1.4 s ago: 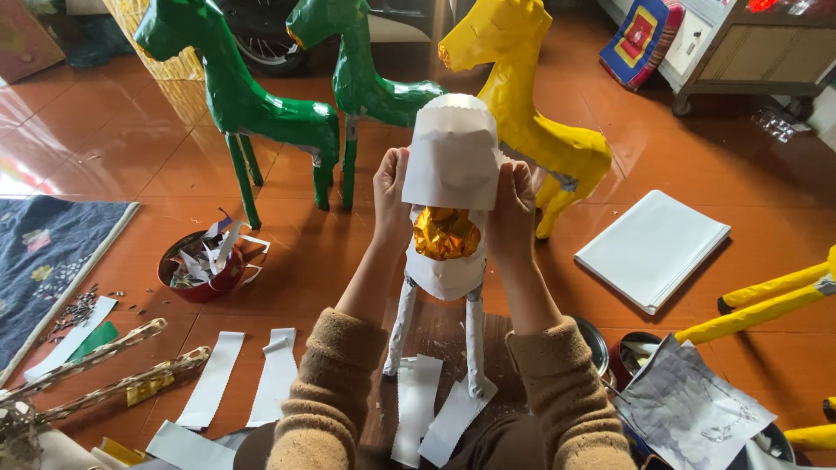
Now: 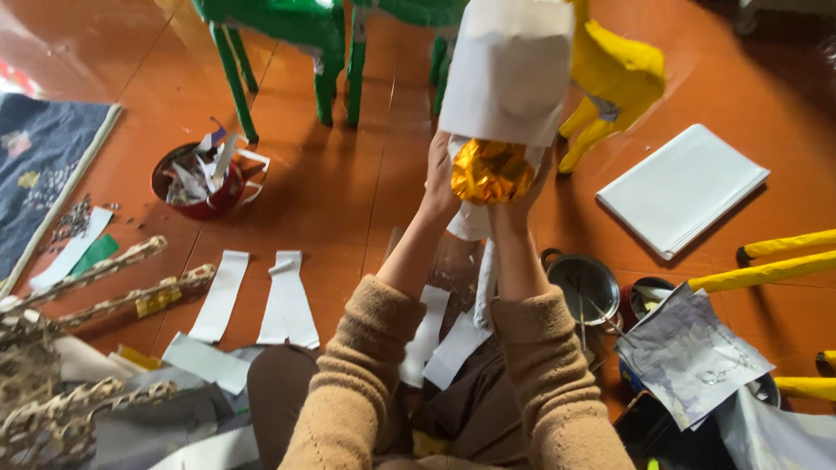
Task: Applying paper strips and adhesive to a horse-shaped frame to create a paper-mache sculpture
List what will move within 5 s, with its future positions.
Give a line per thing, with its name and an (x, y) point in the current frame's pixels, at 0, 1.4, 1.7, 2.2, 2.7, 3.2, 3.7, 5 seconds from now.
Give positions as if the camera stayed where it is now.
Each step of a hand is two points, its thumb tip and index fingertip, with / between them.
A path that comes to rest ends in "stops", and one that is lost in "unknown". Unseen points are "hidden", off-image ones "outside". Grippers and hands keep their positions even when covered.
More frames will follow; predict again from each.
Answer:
white paper-mache horse with gold muzzle: (494, 150) (470, 210) stops
thin glue brush: (581, 320) (558, 307) (563, 325) (460, 334) (438, 334) (438, 353) (448, 395) hidden
left hand: (465, 138)/(474, 118) (423, 355)/(405, 352) (422, 350)/(409, 351) (419, 346)/(406, 349) (419, 358)/(418, 362) (419, 355)/(425, 362) (415, 335)/(416, 348) (418, 337)/(415, 345)
right hand: (533, 144)/(553, 123) (559, 340)/(562, 330) (570, 341)/(561, 336) (485, 366)/(479, 350) (451, 367)/(448, 349) (444, 367)/(453, 367) (464, 433)/(459, 411) (505, 364)/(503, 348)

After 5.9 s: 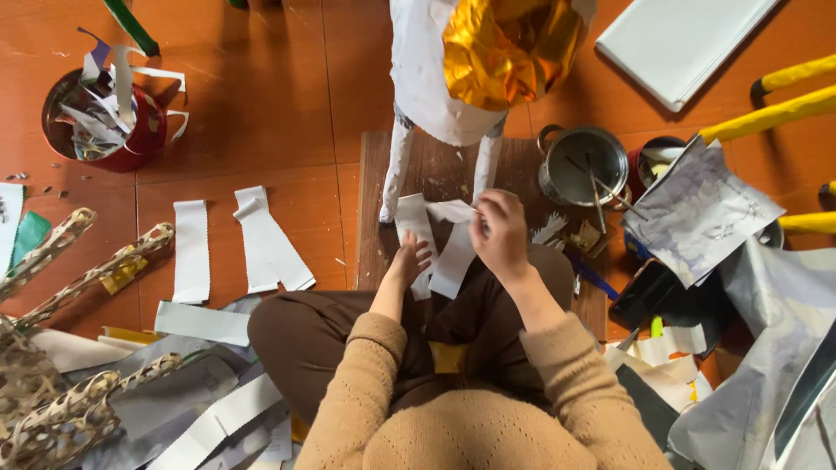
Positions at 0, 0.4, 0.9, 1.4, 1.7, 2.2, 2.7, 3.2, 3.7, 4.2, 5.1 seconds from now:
white paper-mache horse with gold muzzle: (455, 78) (455, 78) (455, 78) (455, 78) (461, 35) (463, 22) (467, 24) (471, 23) (490, 5) outside outside
long white paper strip: (447, 211) (447, 233) (512, 74) outside outside outside outside outside outside outside outside
left hand: (412, 229)/(413, 233) (455, 257)/(445, 209) (336, 97)/(325, 76) outside outside outside outside outside outside outside (445, 10)/outside
right hand: (477, 212)/(477, 214) (471, 248)/(475, 249) (708, 42)/(722, 79) outside outside outside outside outside outside (611, 0)/outside (532, 28)/outside

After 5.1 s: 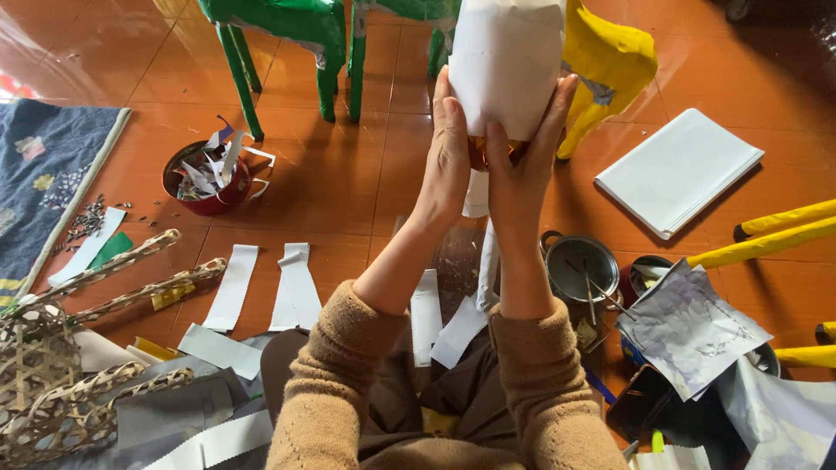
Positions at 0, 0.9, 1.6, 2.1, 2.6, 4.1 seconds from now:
white paper-mache horse with gold muzzle: (496, 111) (503, 107) (485, 146) (415, 118) (393, 213) (393, 218)
long white paper strip: (503, 107) (503, 103) (490, 129) hidden hidden hidden
left hand: (451, 103)/(441, 69) (489, 113)/(465, 66) (515, 228)/(489, 202) (413, 186)/(399, 172) (357, 274)/(355, 236) (358, 273)/(347, 262)
right hand: (496, 121)/(574, 82) (512, 133)/(559, 96) (517, 315)/(507, 301) (519, 304)/(508, 290) (453, 294)/(479, 273) (452, 296)/(464, 285)

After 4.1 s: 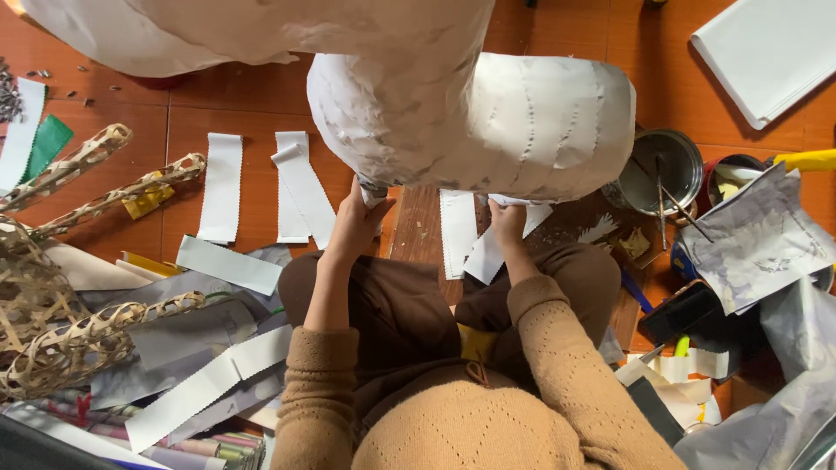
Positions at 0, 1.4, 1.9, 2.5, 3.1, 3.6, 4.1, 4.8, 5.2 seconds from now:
white paper-mache horse with gold muzzle: (438, 117) (435, 93) (440, 106) (420, 100) (437, 114) stops
thin glue brush: (661, 205) (661, 205) (661, 205) (661, 205) (661, 205) (661, 205) (644, 209) (453, 239) (454, 235)
short white paper strip: (489, 252) (489, 252) (489, 252) (489, 252) (508, 226) (482, 247) (449, 229) (440, 232) (443, 238)
short white paper strip: hidden hidden hidden hidden hidden (505, 236) (438, 217) stops
left hand: (392, 199)/(374, 182) (392, 192)/(372, 164) (390, 206)/(361, 177) (379, 199)/(361, 189) (425, 258)/(424, 254) (480, 250)/(473, 235) (435, 238)/(436, 215) (435, 244)/(427, 233) (438, 251)/(437, 243)
right hand: (487, 200)/(503, 187) (509, 135)/(508, 117) (514, 201)/(518, 175) (493, 185)/(505, 173) (475, 270)/(481, 266) (490, 272)/(493, 270) (645, 228)/(646, 206) (482, 274)/(474, 254) (473, 270)/(467, 249)

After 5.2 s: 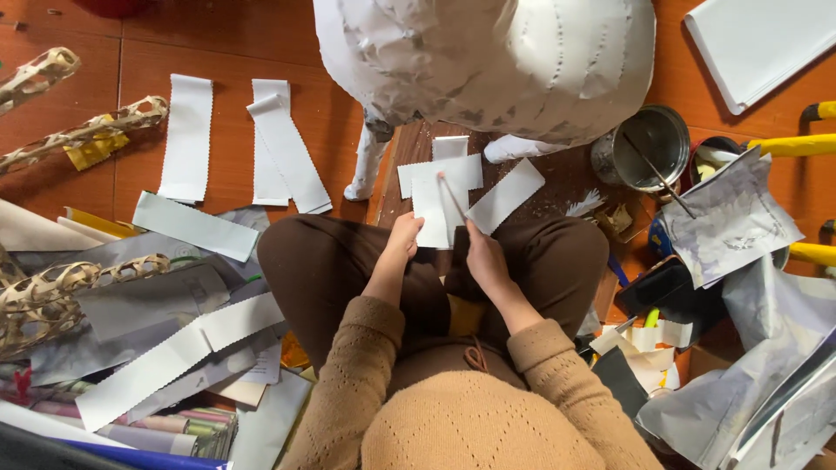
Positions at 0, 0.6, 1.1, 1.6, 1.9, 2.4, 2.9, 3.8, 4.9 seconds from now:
thin glue brush: (455, 202) (465, 249) (449, 264) (674, 172) (674, 196) stops
short white paper strip: (434, 209) (435, 199) (434, 192) (449, 196) (455, 207) (381, 119) (396, 118) (381, 186) (366, 128)
left hand: (430, 221)/(429, 213) (430, 200)/(434, 196) (425, 192)/(431, 187) (439, 194)/(447, 192) (439, 210)/(446, 199) (349, 135)/(337, 96) (369, 116)/(362, 111) (374, 181)/(370, 158) (395, 171)/(373, 143)
right hand: (473, 239)/(466, 217) (492, 281)/(485, 269) (481, 304)/(472, 283) (667, 209)/(669, 206) (458, 194)/(453, 197) (412, 145)/(400, 141) (428, 150)/(428, 153) (377, 177)/(390, 187) (370, 158)/(375, 140)

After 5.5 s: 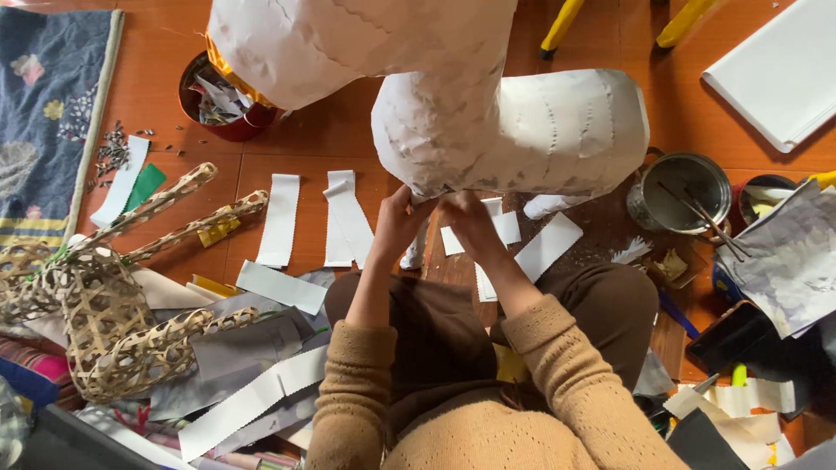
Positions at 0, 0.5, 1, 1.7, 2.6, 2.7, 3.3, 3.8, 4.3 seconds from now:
left hand: (435, 204)/(423, 204) (434, 202)/(430, 195) (431, 200)/(414, 182) (418, 212)/(407, 181) (423, 203)/(415, 180) (421, 202)/(415, 181) (423, 204)/(415, 183) (425, 205)/(405, 174) (430, 225)/(391, 190)
right hand: (415, 210)/(424, 203) (435, 207)/(446, 208) (438, 209)/(436, 209) (418, 237)/(406, 211) (436, 199)/(433, 199) (437, 208)/(434, 207) (447, 200)/(445, 199) (413, 190)/(416, 200) (411, 199)/(426, 201)

